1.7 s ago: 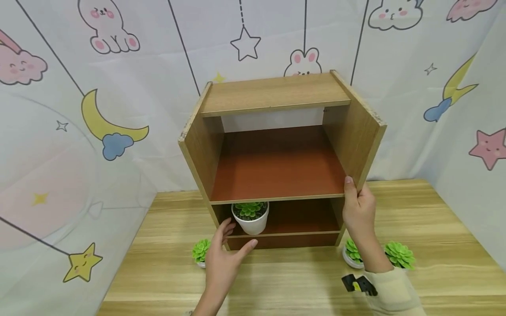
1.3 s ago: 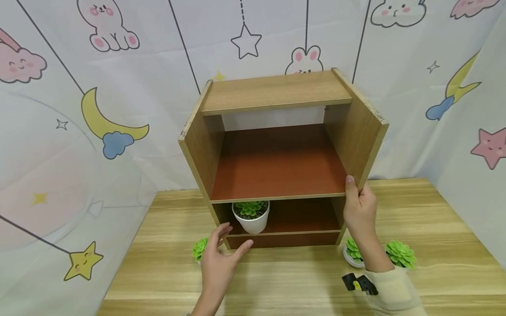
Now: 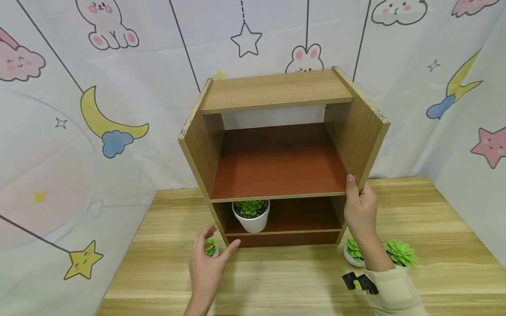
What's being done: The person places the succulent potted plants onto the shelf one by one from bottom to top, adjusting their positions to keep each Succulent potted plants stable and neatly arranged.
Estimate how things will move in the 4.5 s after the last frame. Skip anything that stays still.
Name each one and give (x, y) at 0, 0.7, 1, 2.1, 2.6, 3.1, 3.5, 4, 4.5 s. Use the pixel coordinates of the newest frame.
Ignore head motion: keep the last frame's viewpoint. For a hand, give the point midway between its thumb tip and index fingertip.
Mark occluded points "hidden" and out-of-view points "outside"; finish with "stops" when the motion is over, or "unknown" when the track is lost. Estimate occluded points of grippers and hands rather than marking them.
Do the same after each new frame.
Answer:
left hand: (224, 230) (216, 232) (212, 233) (202, 238) (202, 241) (202, 242) stops

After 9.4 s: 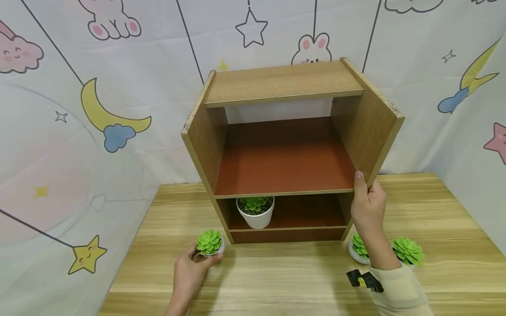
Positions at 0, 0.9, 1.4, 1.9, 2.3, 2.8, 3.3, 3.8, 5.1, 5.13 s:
small green succulent in white pot: (210, 244) (214, 246) (216, 246) (219, 246) (222, 246) (227, 247) (230, 247) (234, 247) (250, 249) (250, 249)
left hand: (212, 244) (214, 245) (216, 247) (218, 247) (220, 246) (228, 248) (230, 247) (235, 247) (250, 249) (250, 249)

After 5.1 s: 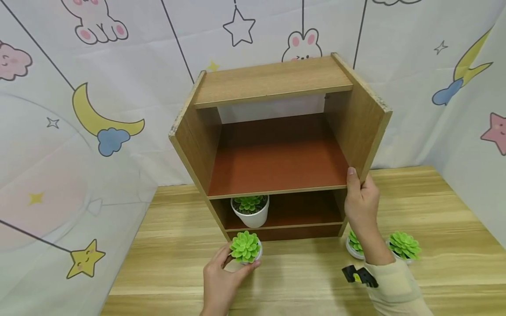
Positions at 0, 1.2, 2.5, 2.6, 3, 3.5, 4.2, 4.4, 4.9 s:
small green succulent in white pot: (246, 248) (260, 245) (272, 243) (274, 243) (277, 243) (282, 241) (284, 237) (285, 237) (287, 234)
left hand: (246, 248) (260, 246) (272, 244) (274, 244) (276, 243) (281, 242) (284, 239) stops

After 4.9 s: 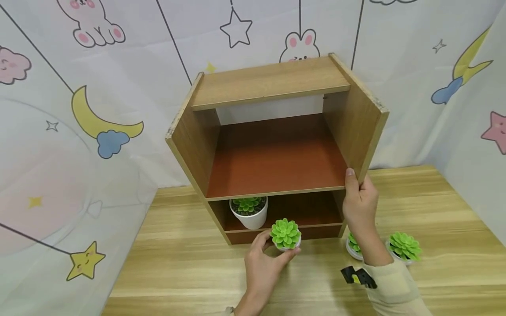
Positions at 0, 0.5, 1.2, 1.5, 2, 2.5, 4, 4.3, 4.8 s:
small green succulent in white pot: (286, 235) (290, 232) (292, 229) (296, 227) (298, 221) (299, 213) (299, 210) stops
left hand: (285, 238) (288, 234) (292, 232) (294, 230) (296, 223) (297, 217) (298, 215) stops

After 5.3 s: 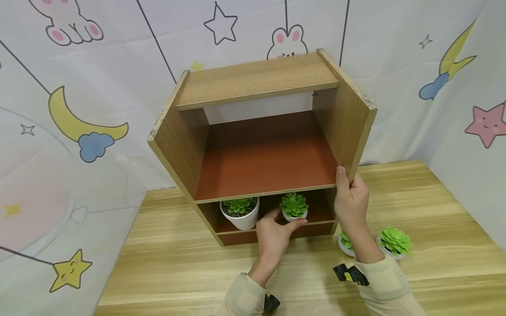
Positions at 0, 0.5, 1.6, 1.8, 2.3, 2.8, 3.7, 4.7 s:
left hand: (294, 213) (293, 211) (291, 210) (291, 209) (292, 210) (291, 208) (286, 211) (283, 222)

